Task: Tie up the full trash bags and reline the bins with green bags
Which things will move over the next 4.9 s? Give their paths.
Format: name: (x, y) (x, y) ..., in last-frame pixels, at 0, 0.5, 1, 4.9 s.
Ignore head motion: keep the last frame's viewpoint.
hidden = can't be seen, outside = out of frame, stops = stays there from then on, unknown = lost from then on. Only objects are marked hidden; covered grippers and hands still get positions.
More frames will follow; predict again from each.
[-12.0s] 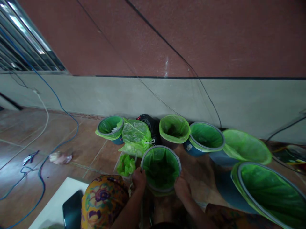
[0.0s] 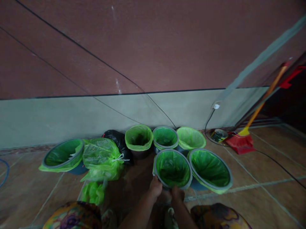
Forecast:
grey plastic bin ring: (63, 153) (63, 153) (63, 153) (185, 154)

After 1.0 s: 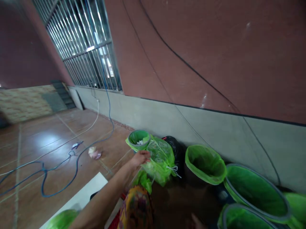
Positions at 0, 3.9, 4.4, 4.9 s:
green-lined bin with paper trash: (139, 140) hidden hidden (188, 214)
grey plastic bin ring: (139, 137) outside outside outside

